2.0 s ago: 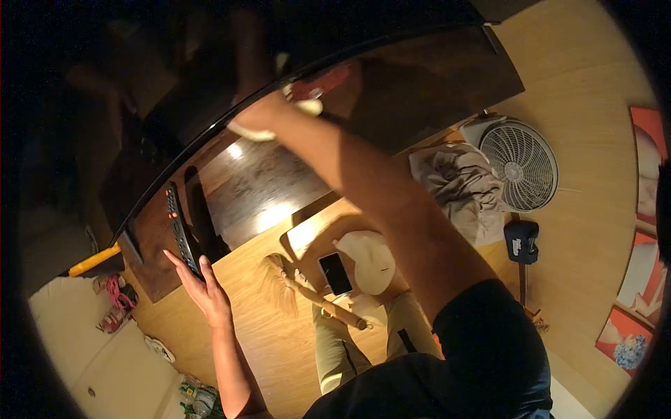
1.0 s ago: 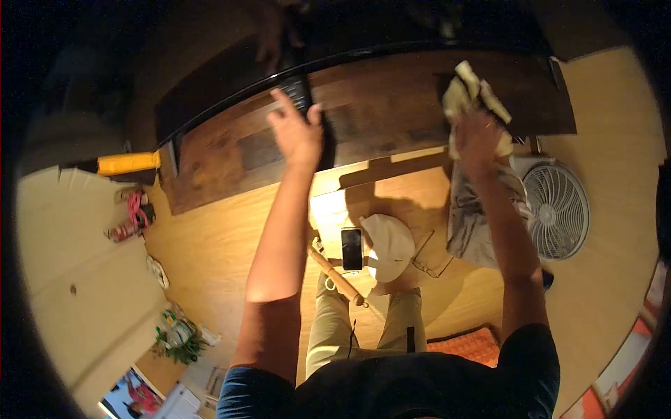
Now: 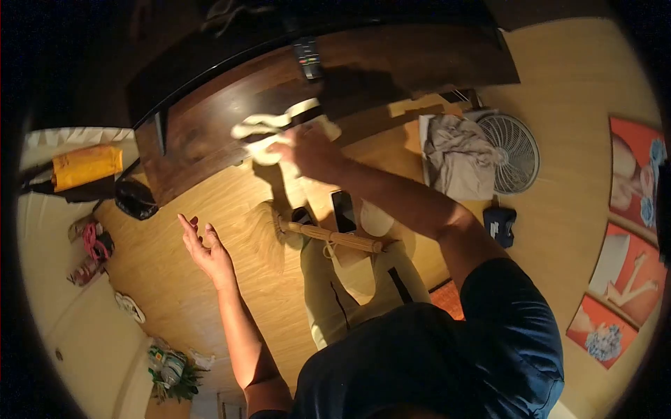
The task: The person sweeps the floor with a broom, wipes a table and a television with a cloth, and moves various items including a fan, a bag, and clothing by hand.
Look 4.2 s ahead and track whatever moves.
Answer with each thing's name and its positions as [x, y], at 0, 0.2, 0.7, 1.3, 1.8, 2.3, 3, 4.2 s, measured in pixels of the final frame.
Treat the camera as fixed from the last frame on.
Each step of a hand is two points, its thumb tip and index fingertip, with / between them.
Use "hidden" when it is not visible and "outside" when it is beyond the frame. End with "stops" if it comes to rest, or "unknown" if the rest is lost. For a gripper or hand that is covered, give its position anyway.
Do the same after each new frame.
pale yellow cloth with dark trim: [283, 134] [382, 111] [460, 191] [443, 251] [488, 208] [466, 182] hidden [472, 169]
pile of grey clothes: [458, 157] [458, 157] [458, 157] [458, 157] [458, 157] [449, 156] [493, 163] [525, 100]
left hand: [209, 226]/[181, 213] [265, 227]/[236, 210] [404, 257]/[389, 239] [412, 294]/[406, 276] [444, 218]/[429, 211] [413, 153]/[409, 157] [468, 118]/[455, 118] [555, 79]/[543, 47]
right hand: [288, 157]/[275, 149] [415, 129]/[411, 121] [494, 190]/[489, 184] [469, 248]/[465, 247] [511, 194]/[503, 190] [474, 161]/[476, 154] [503, 168]/[493, 167] [491, 152]/[487, 147]

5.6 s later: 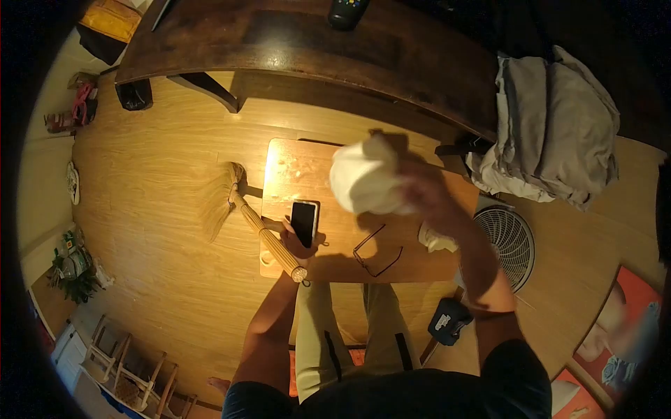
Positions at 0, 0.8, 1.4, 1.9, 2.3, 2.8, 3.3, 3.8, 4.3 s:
pale yellow cloth with dark trim: [436, 236] [436, 236] [436, 236] [436, 236] [436, 236] [436, 236] [425, 198] [332, 222] [413, 248]
straw broom: [252, 218] [252, 218] [252, 218] [252, 218] [252, 218] [252, 218] [249, 240] [253, 229] [239, 236]
smartphone with cord strap: [303, 223] [280, 72] [219, 10] [203, 31] stops
white baseball cap: [367, 176] [444, 57] stops
eyeglasses: [374, 256] [374, 256] [372, 253] [380, 219] [332, 40] hidden hidden hidden hidden
left hand: [317, 242]/[284, 221] [289, 138]/[217, 50] [231, 24]/outside outside/[620, 297] unknown
right hand: [402, 189]/[395, 181] [475, 124]/[482, 115] [348, 255]/[358, 250] [343, 241]/[352, 226] [280, 61]/[298, 47] [407, 225]/[416, 205] [411, 192]/[430, 183] [333, 232]/[334, 213] [404, 252]/[419, 245]

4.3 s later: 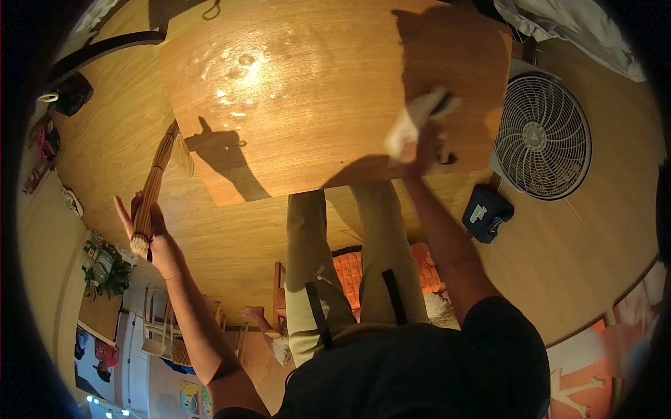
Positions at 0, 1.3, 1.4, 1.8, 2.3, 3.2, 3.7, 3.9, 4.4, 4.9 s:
pale yellow cloth with dark trim: [419, 126] [99, 70] hidden hidden hidden hidden hidden hidden hidden hidden
straw broom: [155, 183] [162, 157] [165, 156] [158, 156] [169, 175] [367, 95] outside outside [159, 195] [296, 303]
left hand: [152, 204]/[119, 196] [162, 216]/[129, 195] [165, 221]/[130, 198] [153, 230]/[113, 207] [212, 294]/[163, 283] [271, 340]/[251, 326] [274, 349]/[268, 340] [276, 344]/[276, 338] [221, 341]/[213, 329] [181, 309]/[170, 292]

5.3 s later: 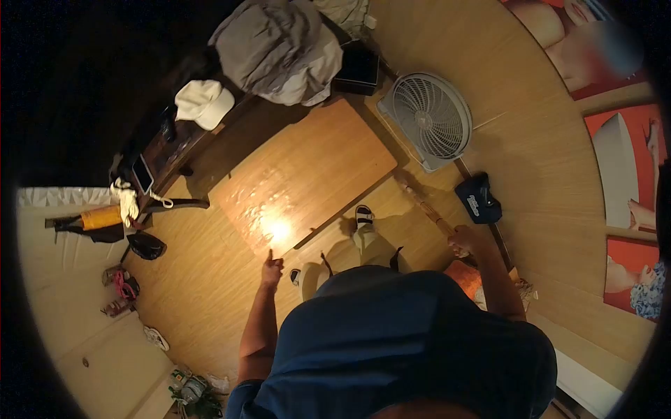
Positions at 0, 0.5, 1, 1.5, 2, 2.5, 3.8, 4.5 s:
straw broom: [428, 209] [449, 182] [439, 178] [423, 144] [395, 143] [333, 252] [371, 253] [369, 219]
left hand: [280, 263]/[271, 250] [322, 242]/[309, 229] [324, 243]/[310, 231] [330, 236]/[315, 228] [323, 305]/[309, 302] [298, 368]/[288, 363] [335, 335]/[321, 327] [382, 227]/[376, 214]
right hand: [450, 246]/[454, 244] [465, 222]/[466, 222] [457, 206]/[456, 207] [459, 192]/[463, 180] [418, 173]/[419, 158] [339, 295]/[346, 284] [386, 288]/[387, 288] [449, 176]/[449, 177]

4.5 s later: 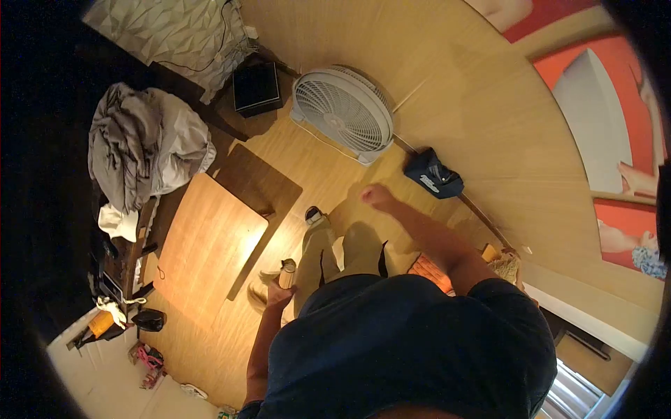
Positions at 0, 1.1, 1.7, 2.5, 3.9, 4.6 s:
straw broom: [281, 283] [286, 238] [287, 216] [345, 135] [359, 87] [343, 66]
grey electric fan: [341, 112] [339, 110] [371, 156] [376, 160] stops
left hand: [295, 288]/[289, 273] [306, 235]/[288, 224] [305, 217]/[291, 202] [377, 155]/[356, 121] [305, 208]/[290, 207] [299, 193]/[286, 195]
right hand: [360, 199]/[363, 198] [359, 92]/[357, 73] [404, 156]/[403, 132] [371, 126]/[370, 142] [371, 83]/[376, 90] [367, 82]/[369, 86]

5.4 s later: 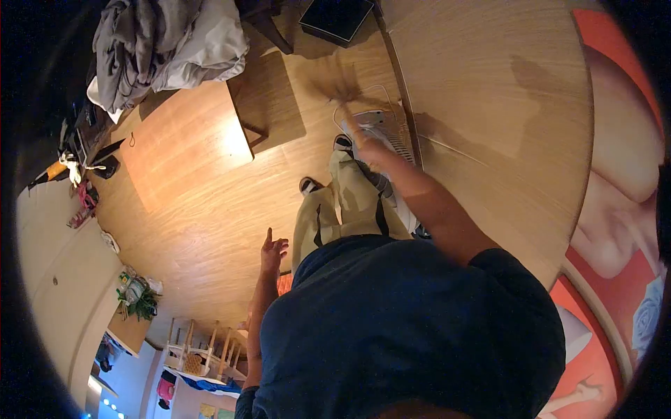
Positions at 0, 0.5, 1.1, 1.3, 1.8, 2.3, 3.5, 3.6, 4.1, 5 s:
straw broom: [344, 110] [400, 152] [309, 144] [288, 158] [281, 185] [250, 253] [392, 67] [388, 72] [379, 60] [378, 59]
left hand: [280, 241]/[269, 230] [274, 264]/[266, 256] [268, 294]/[261, 287] [273, 299]/[266, 292] [284, 312]/[276, 306] [272, 297]/[266, 291] [216, 19]/outside [230, 10]/outside [248, 18]/outside [250, 18]/outside
right hand: [364, 151]/[366, 144] [454, 211]/[453, 187] [345, 159]/[347, 155] [347, 166]/[350, 158] [298, 218]/[299, 216] [298, 261]/[302, 258] [416, 83]/[411, 92] [414, 80]/[407, 88] [393, 85]/[394, 83] [385, 79]/[387, 75]

